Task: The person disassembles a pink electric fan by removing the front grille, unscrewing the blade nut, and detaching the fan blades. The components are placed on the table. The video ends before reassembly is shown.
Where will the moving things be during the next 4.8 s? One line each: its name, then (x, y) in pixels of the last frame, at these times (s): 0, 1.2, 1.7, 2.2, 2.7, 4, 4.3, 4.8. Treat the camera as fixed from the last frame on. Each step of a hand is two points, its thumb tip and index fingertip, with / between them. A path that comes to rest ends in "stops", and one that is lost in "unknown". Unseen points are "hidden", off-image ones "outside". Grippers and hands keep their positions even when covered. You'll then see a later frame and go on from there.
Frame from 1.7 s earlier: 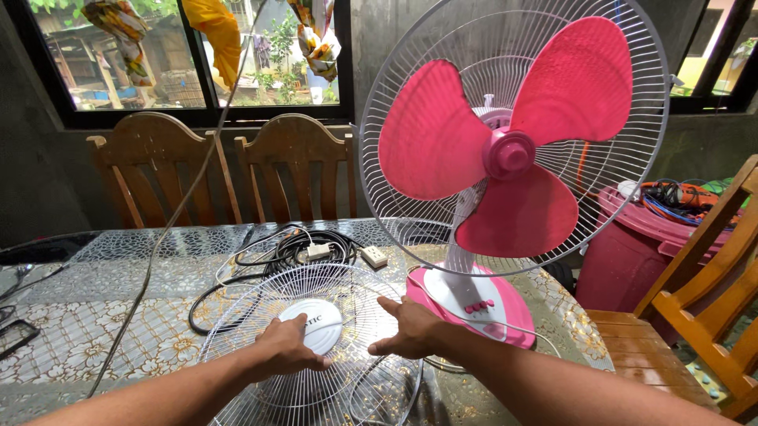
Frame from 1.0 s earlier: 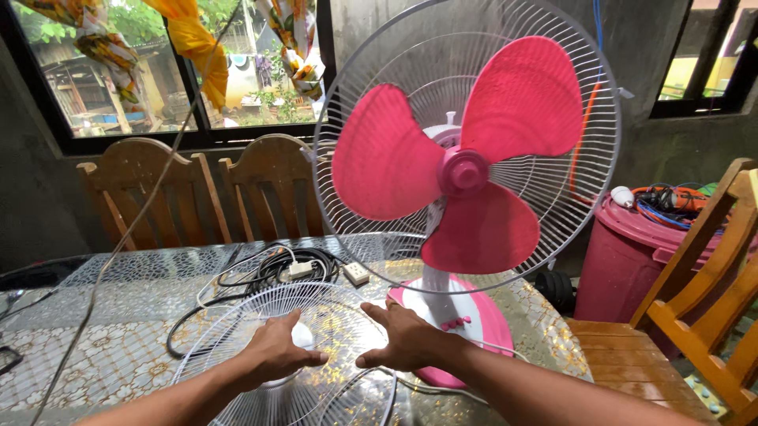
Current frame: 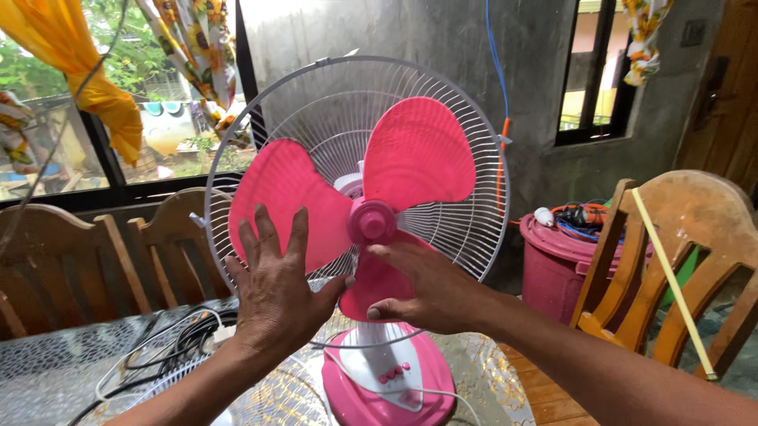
left hand: (348, 283)/(300, 205) (390, 248)/(377, 201) (372, 252)/(369, 220) (369, 242)/(368, 210) (369, 259)/(356, 210) (349, 209)/(329, 240) (353, 208)/(331, 238) (351, 208)/(340, 231)
right hand: (373, 318)/(375, 247) (412, 236)/(407, 198) (393, 245)/(389, 208) (376, 251)/(372, 213) (367, 260)/(368, 214) (351, 242)/(370, 216) (353, 242)/(369, 219) (358, 237)/(373, 224)

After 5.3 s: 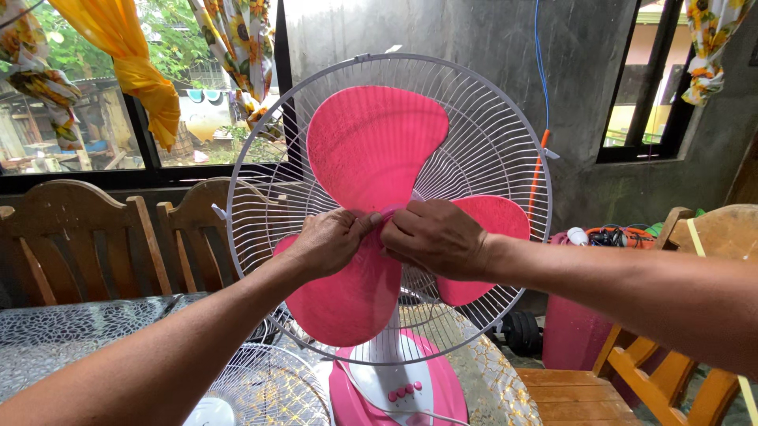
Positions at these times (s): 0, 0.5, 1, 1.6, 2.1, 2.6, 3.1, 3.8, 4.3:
left hand: (379, 217)/(374, 229) (381, 214)/(374, 225) (386, 209)/(373, 227) (380, 210)/(371, 231) (382, 208)/(372, 231) (381, 211)/(369, 233) (379, 208)/(365, 237) (369, 225)/(353, 145) (365, 219)/(351, 149)
right hand: (391, 254)/(398, 238) (393, 250)/(403, 234) (388, 242)/(412, 233) (380, 249)/(403, 222) (382, 237)/(405, 226) (392, 253)/(398, 222) (385, 235)/(417, 227) (393, 254)/(403, 218) (396, 256)/(398, 225)

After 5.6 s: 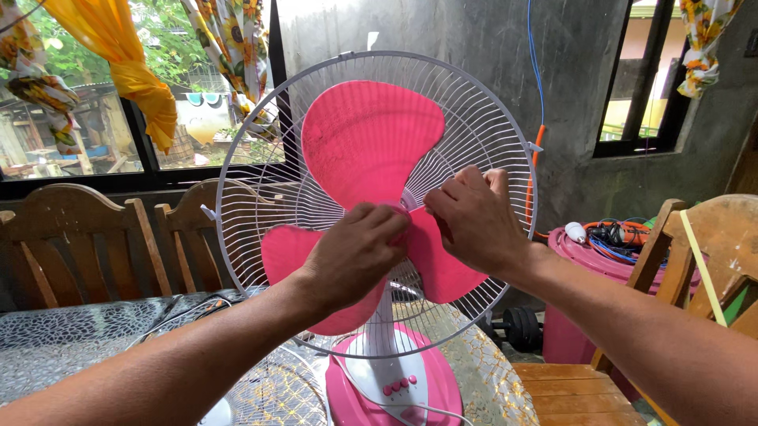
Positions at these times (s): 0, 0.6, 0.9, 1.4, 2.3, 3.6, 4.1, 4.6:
pink blade nut cap: hidden hidden (389, 228) (390, 222) (388, 231) (399, 226) (398, 225) (405, 224)
pink three-blade fan propeller: (384, 226) (387, 225) (390, 225) (392, 221) (388, 228) (396, 223) stops
left hand: (395, 257)/(399, 252) (399, 259)/(417, 254) (370, 171)/(384, 131) (351, 169)/(361, 120) (330, 185)/(327, 133) (400, 256)/(401, 220) (422, 287)/(413, 263) (401, 249)/(408, 236)
right hand: (432, 214)/(431, 207) (430, 203)/(430, 201) (417, 216)/(409, 188) (405, 257)/(381, 225) (394, 269)/(407, 250) (425, 239)/(431, 219) (432, 239)/(429, 222) (422, 241)/(424, 221)

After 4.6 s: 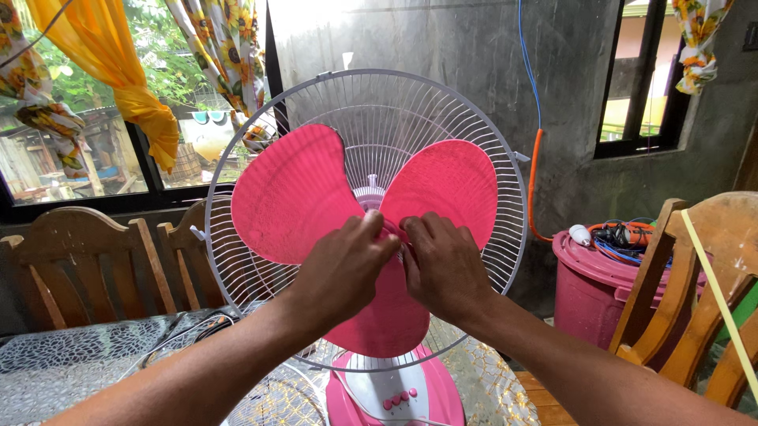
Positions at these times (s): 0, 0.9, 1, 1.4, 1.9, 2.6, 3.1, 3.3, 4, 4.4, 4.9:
pink blade nut cap: (385, 235) (381, 239) (380, 239) (378, 246) (374, 244) stops
left hand: (382, 260)/(389, 246) (375, 277)/(387, 264) (377, 283)/(388, 275) (388, 283)/(378, 222) (369, 267)/(374, 167) (364, 229)/(367, 163) (365, 267)/(355, 192) (354, 253)/(352, 189) (381, 223)/(365, 153) (366, 269)/(358, 217) (368, 267)/(366, 243)
right hand: (403, 251)/(404, 231) (402, 251)/(405, 232) (404, 250)/(405, 232) (399, 266)/(392, 214) (391, 332)/(390, 250) (386, 284)/(377, 225) (376, 325)/(393, 248) (379, 315)/(378, 255) (369, 265)/(387, 212) (371, 296)/(396, 241) (396, 279)/(387, 240)

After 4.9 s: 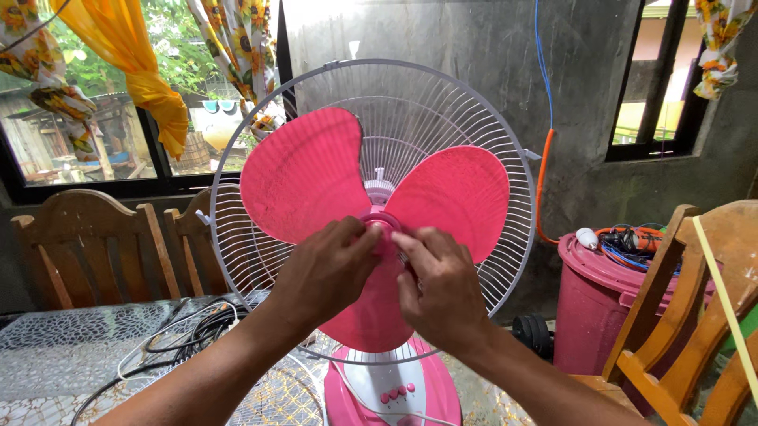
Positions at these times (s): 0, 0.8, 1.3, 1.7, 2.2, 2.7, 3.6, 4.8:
pink blade nut cap: (381, 234) (384, 234) (388, 241) (340, 261) (243, 298) (229, 414) outside hidden
left hand: (376, 259)/(375, 235) (381, 269)/(399, 252) (379, 263)/(399, 240) (344, 284)/(359, 230) (247, 320)/(240, 250) outside/(229, 345) outside outside
right hand: (404, 272)/(396, 233) (405, 268)/(383, 214) (389, 271)/(392, 211) (342, 291)/(347, 232) (249, 332)/(251, 268) outside/(231, 389) outside outside

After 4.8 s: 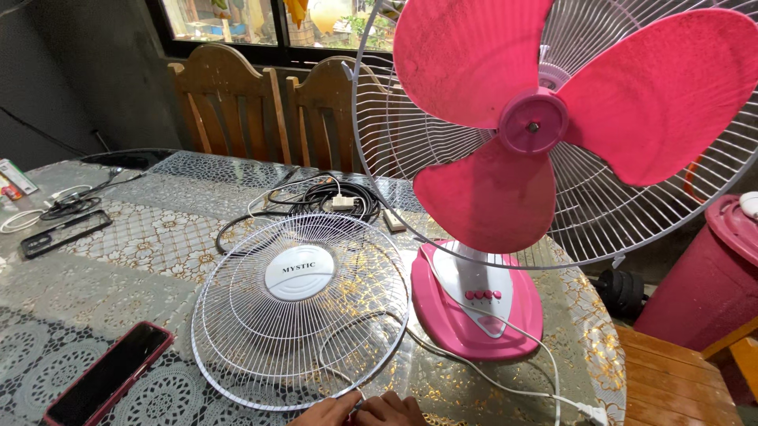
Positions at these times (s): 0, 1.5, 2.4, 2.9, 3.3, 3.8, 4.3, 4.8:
pink three-blade fan propeller: (533, 123) (533, 123) (533, 123) (511, 130) (514, 137) stops
left hand: (352, 419)/(358, 392) (416, 349)/(417, 301) (482, 226)/(475, 152) (506, 144)/(520, 88) (501, 148)/(518, 106) (498, 152)/(517, 114) (496, 155)/(516, 114) (507, 160)/(508, 115)
right hand: outside/(361, 417) (422, 355)/(429, 318) (489, 222)/(504, 186) (516, 151)/(532, 157) (512, 154)/(517, 185) (507, 152)/(510, 199) (511, 153)/(501, 192) (512, 160)/(500, 183)

